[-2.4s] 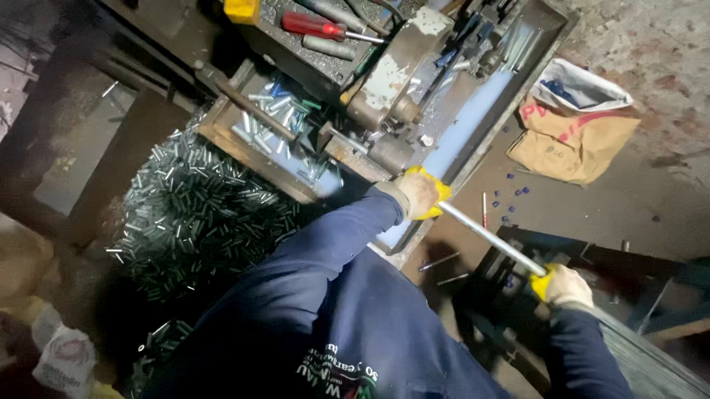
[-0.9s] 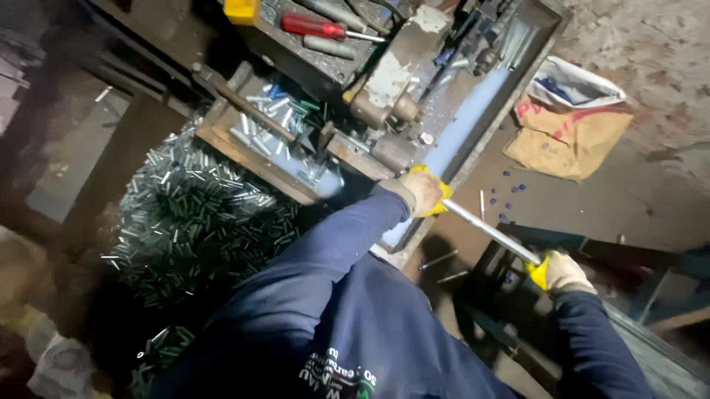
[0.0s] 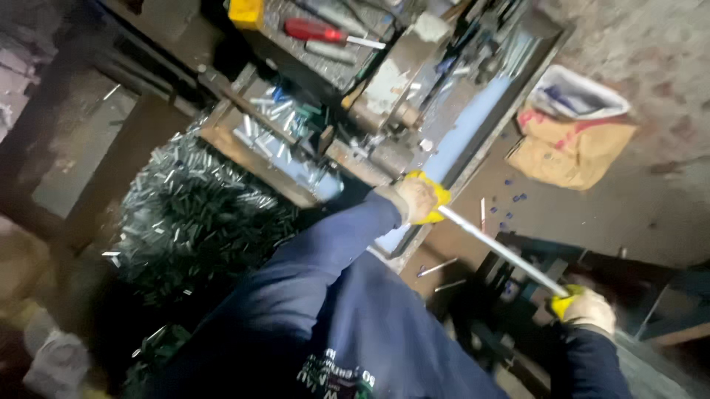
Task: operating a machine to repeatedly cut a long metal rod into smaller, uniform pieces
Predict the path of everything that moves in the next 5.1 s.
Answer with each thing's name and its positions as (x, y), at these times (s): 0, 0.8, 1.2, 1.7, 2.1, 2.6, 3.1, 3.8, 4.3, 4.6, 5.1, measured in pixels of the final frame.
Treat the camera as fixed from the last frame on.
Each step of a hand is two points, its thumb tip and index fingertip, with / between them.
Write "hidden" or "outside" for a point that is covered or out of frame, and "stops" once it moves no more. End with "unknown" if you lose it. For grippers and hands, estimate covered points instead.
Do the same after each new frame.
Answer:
long silver metal rod: (501, 250) (497, 240) (498, 231) (498, 236) (503, 234) (503, 247) (499, 242) (497, 238) (499, 234) (506, 232) (507, 244)
right hand: (556, 292)/(570, 291) (539, 285)/(555, 280) (525, 269)/(551, 264) (532, 274)/(541, 272) (537, 275)/(550, 266) (553, 289)/(561, 288) (538, 284)/(555, 275) (518, 263)/(547, 270) (529, 267)/(536, 272) (537, 271)/(546, 269) (553, 293)/(567, 288)

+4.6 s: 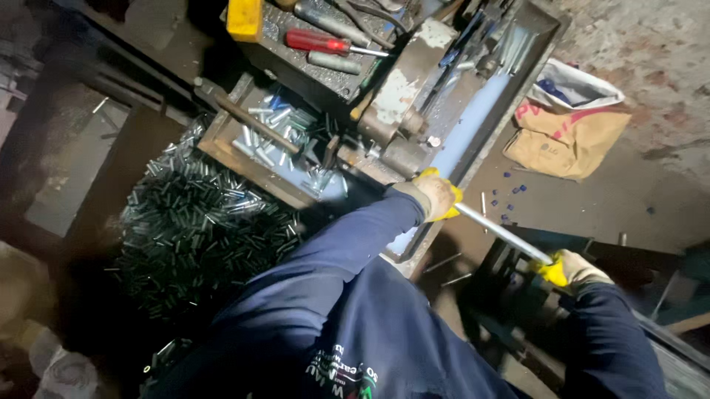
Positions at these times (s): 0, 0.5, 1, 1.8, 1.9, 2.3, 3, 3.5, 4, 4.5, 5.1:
left hand: (456, 212)/(450, 204) (448, 222)/(438, 208) (442, 221)/(434, 209) (446, 216)/(441, 209) (447, 216)/(440, 211) (450, 211)/(442, 206) (452, 213)/(442, 205) (454, 209)/(444, 202) (447, 222)/(442, 206) (450, 216)/(445, 211) (450, 213)/(446, 203)
right hand: (537, 269)/(545, 267) (554, 291)/(567, 284) (561, 272)/(568, 283) (534, 277)/(547, 274) (537, 282)/(551, 276) (540, 278)/(554, 267) (533, 267)/(539, 268) (529, 266)/(542, 261) (535, 275)/(540, 275) (537, 275)/(547, 272) (516, 260)/(548, 264)

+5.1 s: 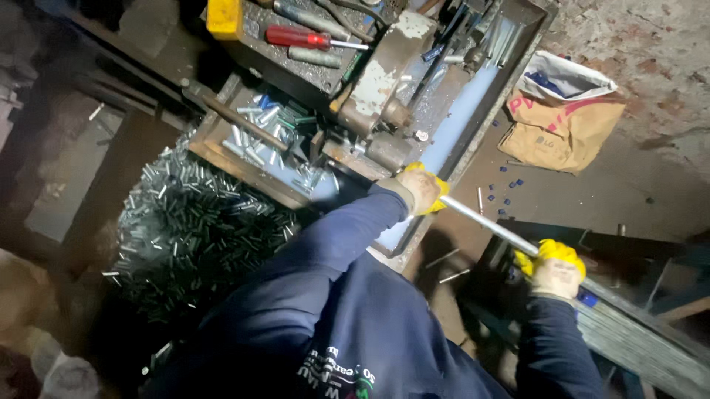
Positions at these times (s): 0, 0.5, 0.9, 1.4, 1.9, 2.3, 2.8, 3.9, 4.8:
long silver metal rod: (495, 228) (496, 229) (494, 225) (495, 238) (493, 231) (499, 228) (490, 229) (478, 210) (522, 227)
left hand: (445, 204)/(440, 195) (446, 202)/(438, 197) (448, 206)/(436, 196) (441, 212)/(434, 202) (443, 209)/(439, 203) (448, 206)/(441, 195) (442, 206)/(433, 200) (438, 185)/(436, 191) (452, 191)/(454, 180)
right hand: (513, 251)/(545, 253) (528, 257)/(533, 257) (522, 251)/(533, 253) (542, 273)/(552, 265) (533, 279)/(552, 263) (538, 265)/(549, 252) (531, 265)/(538, 264) (479, 59)/(489, 52) (346, 170)/(348, 153)

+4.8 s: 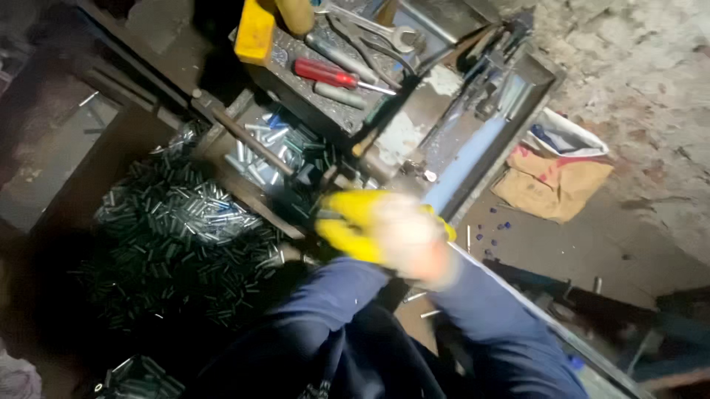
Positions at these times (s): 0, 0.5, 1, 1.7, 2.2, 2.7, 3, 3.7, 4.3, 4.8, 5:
long silver metal rod: (505, 285) (487, 285) (495, 296) (485, 289) (488, 282) (482, 288) (485, 281) (491, 294) (484, 284) (487, 281) (486, 277)
left hand: (439, 239)/(443, 229) (442, 252)/(432, 244) (436, 257)/(427, 243) (433, 254)/(427, 245) (439, 247)/(432, 242) (432, 256)/(424, 245) (439, 253)/(430, 242) (435, 263)/(424, 251) (434, 254)/(432, 246) (441, 252)/(434, 243) (439, 250)/(430, 244)
right hand: (340, 223)/(343, 204) (522, 270)/(536, 268) (539, 336)/(550, 337) (531, 328)/(534, 332) (532, 320)/(537, 319) (508, 315)/(514, 320) (518, 315)/(523, 314) (536, 340)/(544, 335) (517, 320)/(528, 317) (514, 316)/(531, 304) (502, 305)/(525, 300)

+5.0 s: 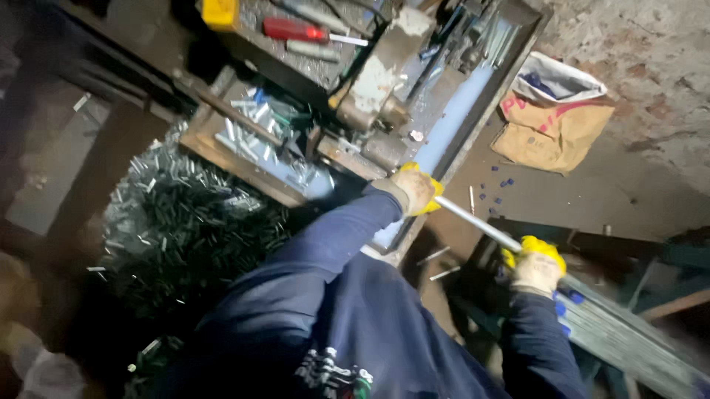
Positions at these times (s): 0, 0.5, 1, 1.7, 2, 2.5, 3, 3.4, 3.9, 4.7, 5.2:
right hand: (507, 255)/(529, 248) (510, 258)/(519, 260) (519, 262)/(524, 260) (519, 268)/(531, 270) (524, 274)/(537, 259) (512, 257)/(529, 251) (517, 261)/(523, 260) (522, 262)/(529, 261) (521, 271)/(533, 273) (526, 268)/(540, 258) (512, 264)/(520, 268)

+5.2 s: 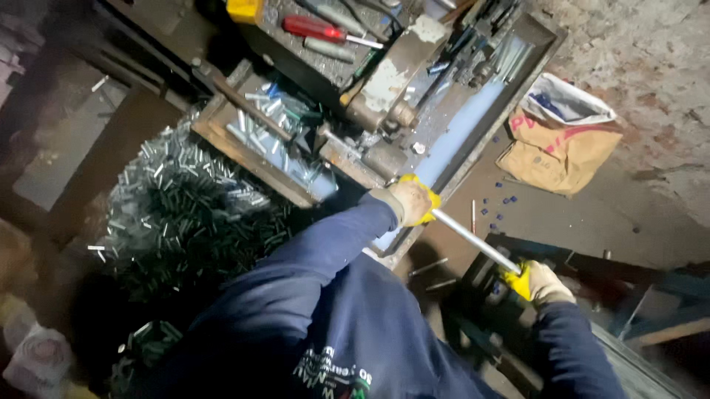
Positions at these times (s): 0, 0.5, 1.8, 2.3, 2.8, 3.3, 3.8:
left hand: (435, 214)/(429, 204) (446, 207)/(442, 202) (438, 214)/(437, 209) (439, 214)/(433, 206) (442, 211)/(436, 205) (449, 202)/(443, 198) (438, 216)/(436, 203)
right hand: (508, 273)/(515, 278) (521, 270)/(526, 268) (521, 305)/(538, 278) (505, 269)/(532, 272) (520, 274)/(528, 277) (524, 274)/(532, 273) (521, 281)/(533, 279)

